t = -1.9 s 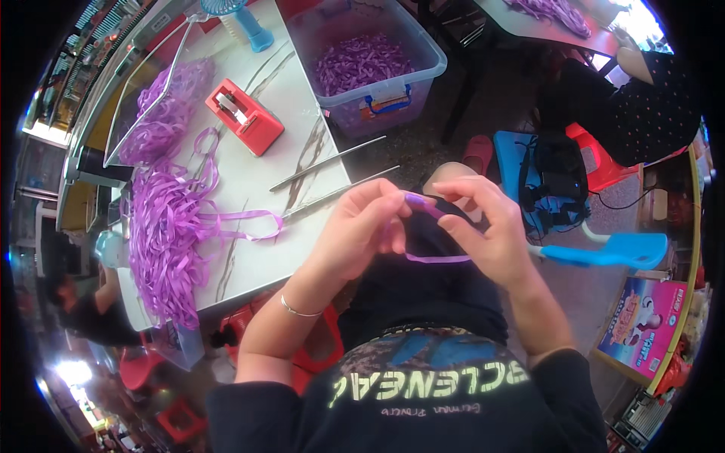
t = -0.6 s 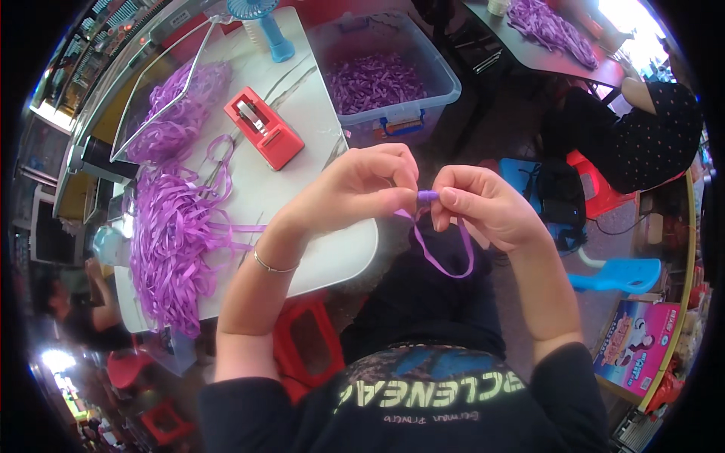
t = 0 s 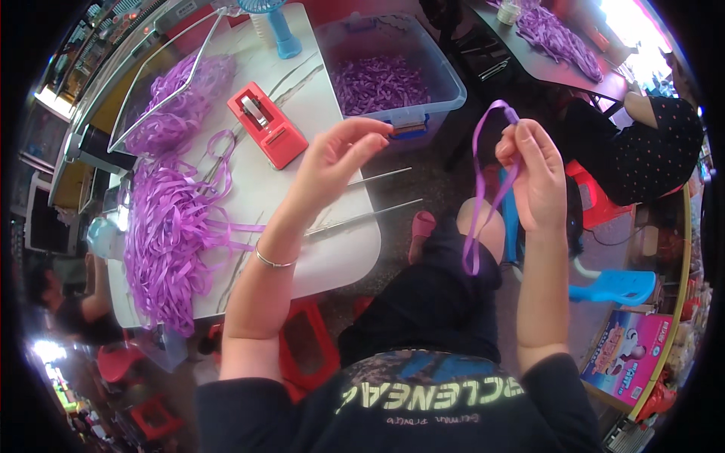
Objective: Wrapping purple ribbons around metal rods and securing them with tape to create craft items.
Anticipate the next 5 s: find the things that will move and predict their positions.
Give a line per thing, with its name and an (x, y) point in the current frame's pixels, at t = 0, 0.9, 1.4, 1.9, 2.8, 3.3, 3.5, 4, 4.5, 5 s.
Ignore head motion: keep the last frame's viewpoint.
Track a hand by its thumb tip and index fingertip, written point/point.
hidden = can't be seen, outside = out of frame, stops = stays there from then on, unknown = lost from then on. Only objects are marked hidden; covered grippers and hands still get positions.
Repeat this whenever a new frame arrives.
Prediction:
purple ribbon loop: (496, 170) (394, 182) (391, 185) (405, 247) (417, 268) (419, 273) (426, 277) (384, 112) (385, 160) (399, 193)
left hand: (377, 142)/(392, 135) (387, 170)/(381, 168) (390, 172)/(383, 170) (387, 171)/(381, 172) (385, 163)/(376, 164) (384, 164)/(378, 164) (385, 164)/(378, 165) (382, 173)/(380, 171) stops
right hand: (512, 129)/(496, 136) (402, 188)/(396, 194) (396, 196)/(387, 201) (427, 328)/(421, 328) (440, 361)/(434, 361) (448, 371)/(438, 367) (469, 395)/(454, 382) (376, 5)/(350, 18) (362, 101)/(352, 109) (373, 157)/(366, 167)

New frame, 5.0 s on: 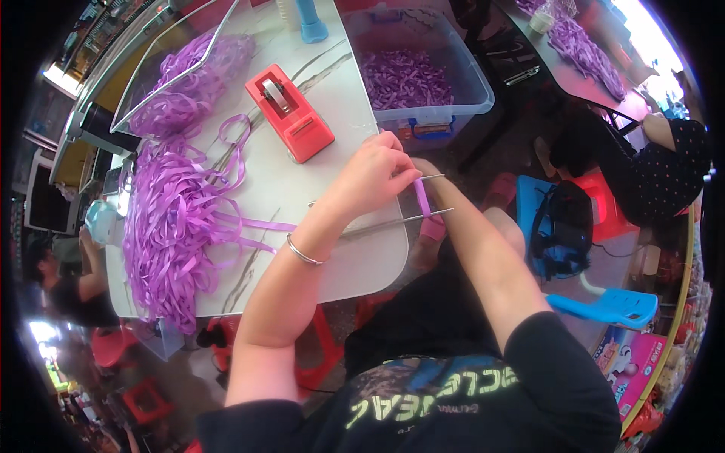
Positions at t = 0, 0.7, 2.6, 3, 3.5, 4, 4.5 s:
left hand: (414, 176)/(411, 172) (416, 177)/(410, 173) (419, 175)/(411, 172) (421, 172)/(417, 162) (408, 226)/(432, 233) (418, 245)/(433, 225) (421, 251)/(436, 224)
right hand: (395, 155)/(386, 164) (431, 259)/(428, 266) (424, 203)/(416, 205) (429, 219)/(423, 221) (429, 220)/(428, 232) (426, 133)/(415, 142) (295, 109)/(300, 113)

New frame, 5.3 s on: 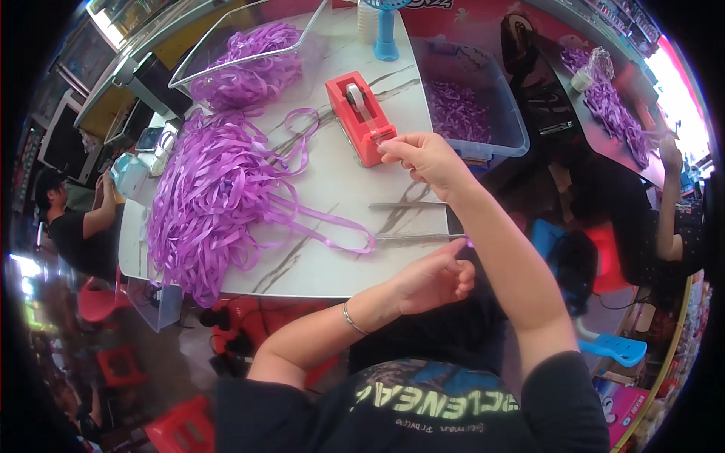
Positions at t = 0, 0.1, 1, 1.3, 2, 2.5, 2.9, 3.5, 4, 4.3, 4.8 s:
purple ribbon loop: (469, 242) (469, 241) (466, 229) (467, 232) (463, 224) stops
piece of clear tape: (379, 145) (380, 143) (461, 215) (462, 222) (472, 221) (463, 225) (462, 224) hidden hidden hidden hidden
right hand: (383, 149)/(381, 152) (381, 146)/(381, 151) (459, 208)/(462, 209) (466, 218)/(472, 213) (482, 201)/(477, 211) (457, 216)/(440, 216) (466, 213)/(459, 220) (466, 218)/(464, 224) (462, 217)/(455, 224) (459, 220)/(450, 226) (467, 211)/(455, 218)

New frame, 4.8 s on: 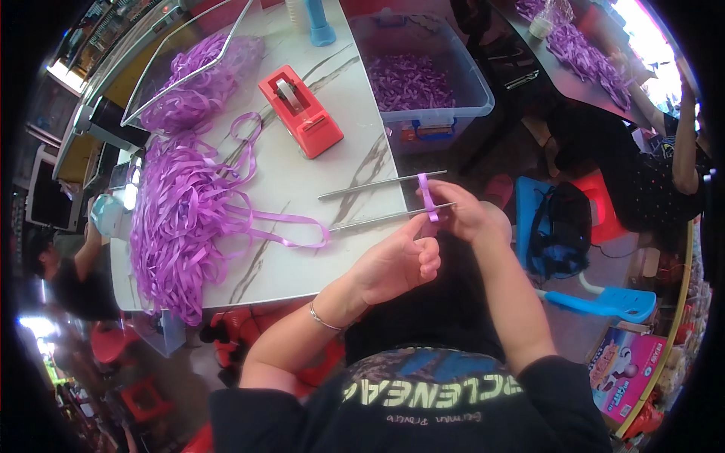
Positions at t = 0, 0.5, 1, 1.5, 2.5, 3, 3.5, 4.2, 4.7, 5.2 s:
purple ribbon loop: (427, 197) (425, 186) (429, 197) (432, 196) (501, 249) (480, 239) (466, 236) (460, 174) hidden hidden
left hand: (423, 248)/(443, 214) (421, 247)/(442, 214) (422, 246)/(443, 214) (418, 228)/(449, 227) (478, 253)/(491, 240) outside outside outside outside (281, 245)/(275, 231)
right hand: (433, 183)/(421, 192) (426, 195)/(439, 200) (427, 189)/(414, 197) (430, 182)/(416, 189) (500, 264)/(504, 243) (490, 245)/(493, 235) (477, 241)/(479, 233) (473, 171)/(475, 162) (411, 171)/(403, 154) (381, 286)/(375, 278)

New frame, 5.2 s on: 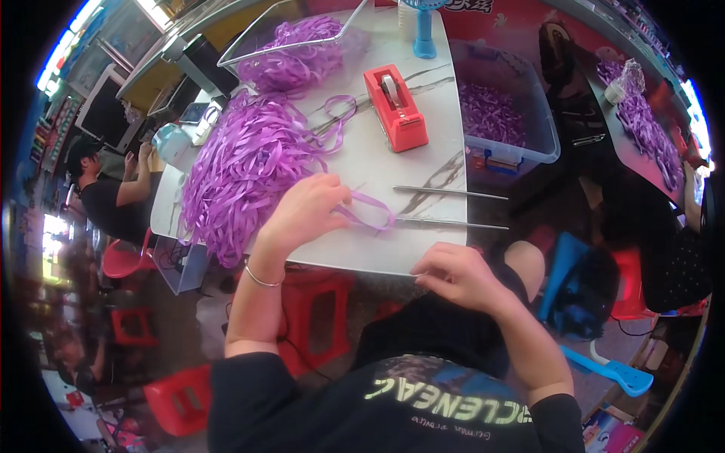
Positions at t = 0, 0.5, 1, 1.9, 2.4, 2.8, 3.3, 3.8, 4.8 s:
purple ribbon loop: (362, 210) (364, 196) (374, 216) (515, 281) (549, 294) (555, 288) (538, 262) (560, 261) (556, 211)
left hand: (344, 218)/(344, 204) (390, 227)/(392, 222) (354, 194)/(355, 191) (499, 296)/(502, 291) (555, 294)/(560, 282) (539, 278)/(547, 256) (478, 278)/(503, 251) (568, 247)/(569, 248) (564, 155)/(576, 175)
right hand: (424, 281)/(422, 272) (425, 275)/(424, 267) (433, 244)/(422, 220) (511, 300)/(514, 285) (564, 294)/(559, 275) (567, 289)/(568, 280) (583, 255)/(591, 244) (576, 252)/(585, 240) (513, 301)/(502, 295)

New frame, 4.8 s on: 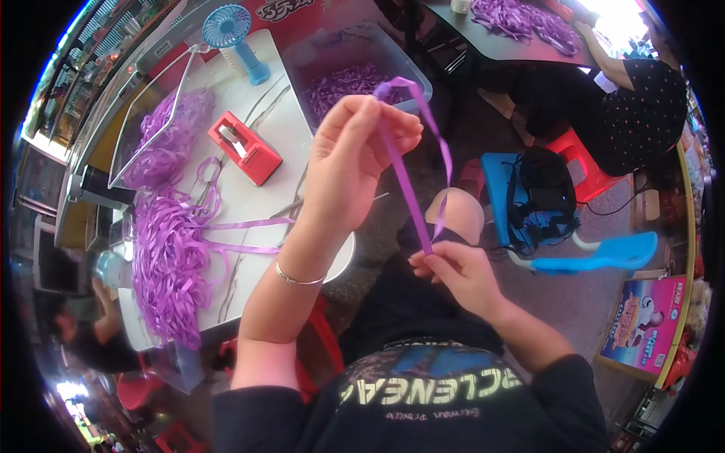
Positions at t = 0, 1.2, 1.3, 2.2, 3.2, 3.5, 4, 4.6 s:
purple ribbon loop: (410, 153) (442, 196) (440, 204) (393, 218) (379, 172) (369, 177) (368, 184) (388, 250)
left hand: (361, 102)/(387, 111) (340, 202)/(345, 201) (348, 207)/(351, 198) (362, 213)/(368, 207) (346, 153)/(348, 151) (352, 164)/(351, 162) (359, 172)/(353, 169) (357, 169)/(353, 168)
right hand: (429, 258)/(417, 258) (511, 213)/(534, 177) (500, 232)/(522, 198) (404, 212)/(401, 218) (388, 166)/(385, 167) (379, 182)/(376, 185) (376, 200)/(372, 201) (426, 330)/(423, 326)

